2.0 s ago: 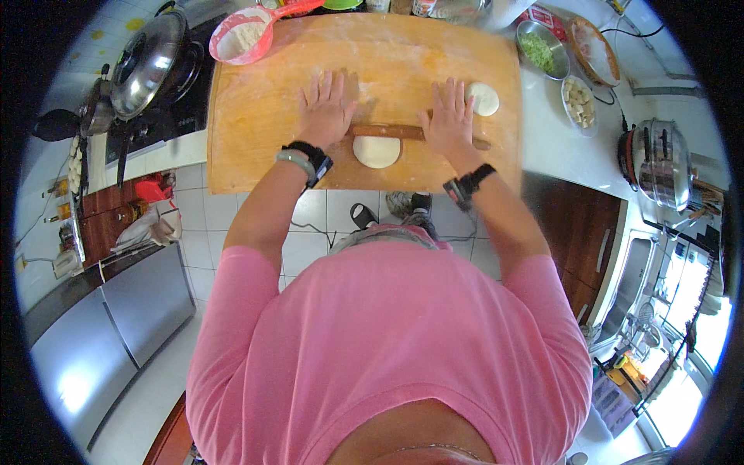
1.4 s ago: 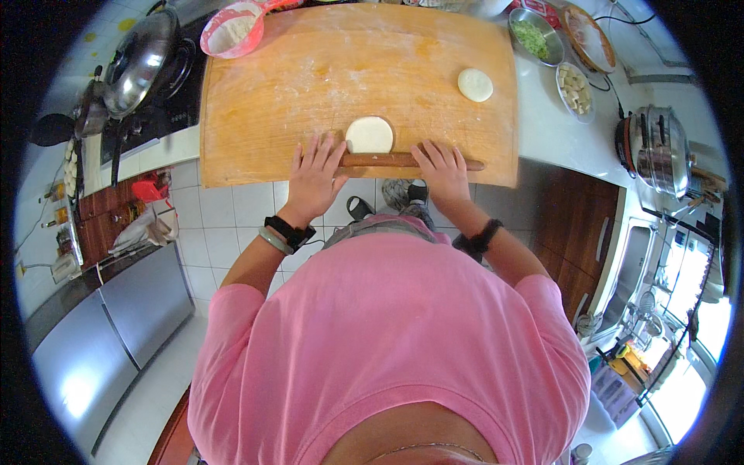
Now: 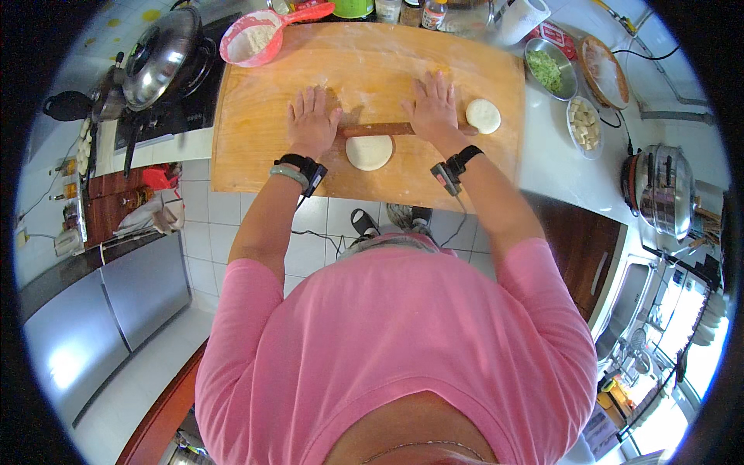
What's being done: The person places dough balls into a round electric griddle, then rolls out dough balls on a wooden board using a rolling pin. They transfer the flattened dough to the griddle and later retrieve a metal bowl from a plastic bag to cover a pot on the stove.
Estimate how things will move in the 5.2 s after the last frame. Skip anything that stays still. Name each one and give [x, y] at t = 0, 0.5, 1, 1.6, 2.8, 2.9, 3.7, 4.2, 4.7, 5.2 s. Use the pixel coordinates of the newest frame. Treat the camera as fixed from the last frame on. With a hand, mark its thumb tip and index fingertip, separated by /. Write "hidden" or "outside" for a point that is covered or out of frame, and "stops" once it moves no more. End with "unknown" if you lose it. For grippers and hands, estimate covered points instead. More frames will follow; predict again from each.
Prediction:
wooden rolling pin: [386, 129] [411, 167] [546, 156] [524, 125] [429, 109] [424, 111] [324, 115] [325, 94] [335, 116] [320, 117]
flat round dough piece: [482, 115] [482, 115] [480, 114] [473, 113] [324, 82] [329, 80] [318, 117] [318, 117] [325, 119] [320, 124]
left hand: [337, 112]/[320, 86] [339, 170]/[331, 144] [468, 120]/[478, 102] [462, 113]/[460, 99] [328, 96]/[332, 70] [334, 94]/[338, 69] [280, 143]/[267, 117] [287, 98]/[272, 78] [319, 113]/[318, 103] [293, 139]/[274, 117]
right hand: [404, 103]/[418, 78] [432, 168]/[422, 157] [556, 205]/[562, 194] [538, 177]/[545, 164] [485, 167]/[491, 151] [481, 169]/[488, 153] [384, 123]/[377, 110] [363, 77]/[372, 55] [377, 128]/[372, 113] [363, 117]/[362, 96]

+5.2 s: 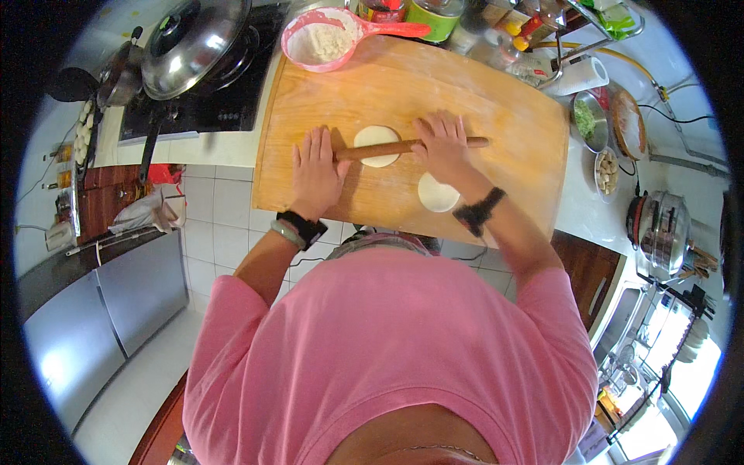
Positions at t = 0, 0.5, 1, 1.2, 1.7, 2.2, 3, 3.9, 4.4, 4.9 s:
wooden rolling pin: [399, 148] [399, 143] [405, 150] [473, 128] [514, 138] [522, 156] [522, 156] [522, 156] [522, 156] hidden
flat round dough piece: [438, 193] [438, 193] [438, 193] [438, 193] [438, 193] [431, 191] [176, 238] [76, 165] [86, 108] [111, 90]
flat round dough piece: [377, 145] [377, 145] [377, 145] [379, 143] [377, 145] [340, 176] [161, 256] [86, 194] [80, 181] [85, 182]
left hand: [343, 156]/[324, 129] [343, 159]/[331, 124] [318, 151]/[308, 132] [354, 136]/[348, 118] [375, 142]/[366, 127] [340, 173]/[342, 163] [162, 252]/[165, 243] [88, 194]/[92, 186] [82, 181]/[86, 173] [85, 184]/[89, 178]
right hand: [418, 143]/[418, 121] [415, 136]/[418, 108] [446, 158]/[445, 143] [505, 168]/[510, 155] [522, 176]/[533, 168] [433, 177]/[443, 154] [219, 200]/[218, 187] [95, 141]/[96, 138] [98, 92]/[101, 88] [118, 81]/[121, 77]

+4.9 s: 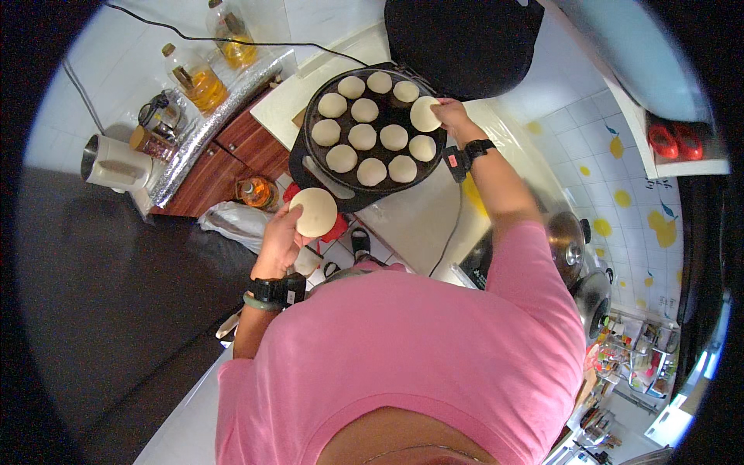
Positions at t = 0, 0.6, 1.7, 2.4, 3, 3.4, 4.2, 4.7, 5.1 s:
flat round dough piece: [425, 114] [419, 121] [419, 122] [421, 117] [418, 122] [417, 123] hidden hidden [418, 129]
flat round dough piece: [313, 213] hidden [325, 205] [357, 182] [347, 185] [347, 180] [393, 126] [390, 108] [389, 104]
right hand: [428, 107]/[431, 102] [425, 115]/[428, 107] [426, 115]/[423, 110] [399, 133]/[396, 132] [430, 118]/[421, 108] [428, 117]/[420, 106] [395, 123]/[397, 115] [388, 103]/[394, 99] [388, 101]/[392, 94]

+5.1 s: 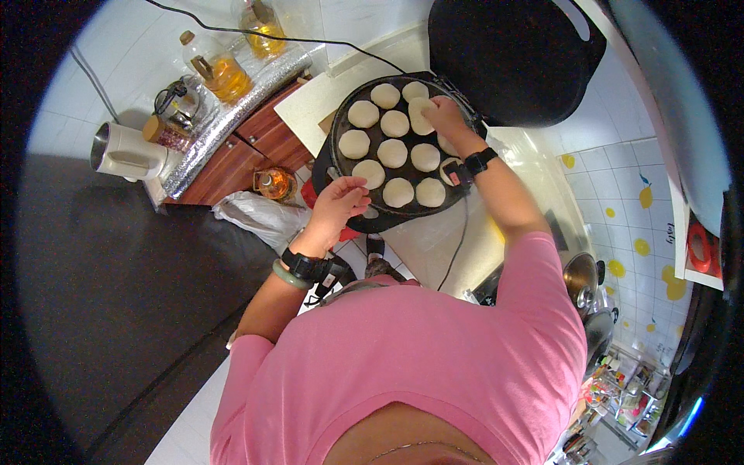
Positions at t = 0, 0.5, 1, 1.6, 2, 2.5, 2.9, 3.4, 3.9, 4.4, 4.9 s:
right hand: [422, 112]/[426, 104] [437, 123]/[442, 113] [435, 120]/[434, 115] [448, 134]/[443, 125] [435, 136]/[432, 119] [437, 121]/[434, 116] [437, 121]/[433, 118] [432, 128]/[427, 119] [392, 131]/[391, 110] [392, 138]/[388, 121] [400, 160]/[384, 148]

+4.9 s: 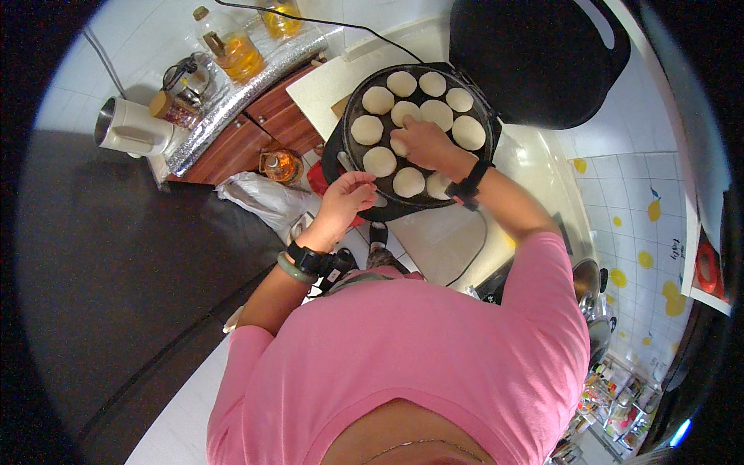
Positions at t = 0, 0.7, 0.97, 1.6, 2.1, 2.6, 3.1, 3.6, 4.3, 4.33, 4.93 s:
right hand: [412, 150]/[397, 137] [443, 147]/[437, 132] [439, 160]/[432, 137] [412, 155]/[401, 134] [406, 123]/[406, 101] [397, 118]/[398, 98] [385, 103]/[388, 91] [405, 123]/[403, 104] [431, 103]/[428, 94] [436, 103]/[434, 96] [454, 112]/[450, 110]

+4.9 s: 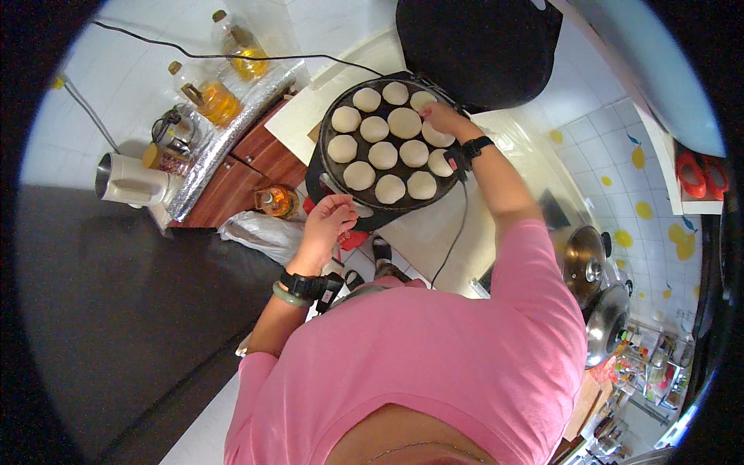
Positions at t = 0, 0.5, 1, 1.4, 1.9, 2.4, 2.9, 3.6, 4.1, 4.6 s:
left hand: [345, 208]/[350, 201] [347, 207]/[351, 200] [346, 207]/[351, 200] [343, 209]/[347, 202] [345, 211]/[350, 202] [322, 223]/[328, 217] [332, 220]/[337, 214] [371, 239]/[377, 232] [411, 279]/[415, 271] [443, 257]/[444, 246]
right hand: [424, 116]/[421, 115] [423, 121]/[416, 118] [423, 127]/[413, 130] [419, 130]/[414, 130] [436, 119]/[434, 119] [392, 129]/[381, 112] [393, 126]/[385, 118] [464, 206]/[460, 209] [483, 346]/[486, 345] [476, 417]/[483, 411]

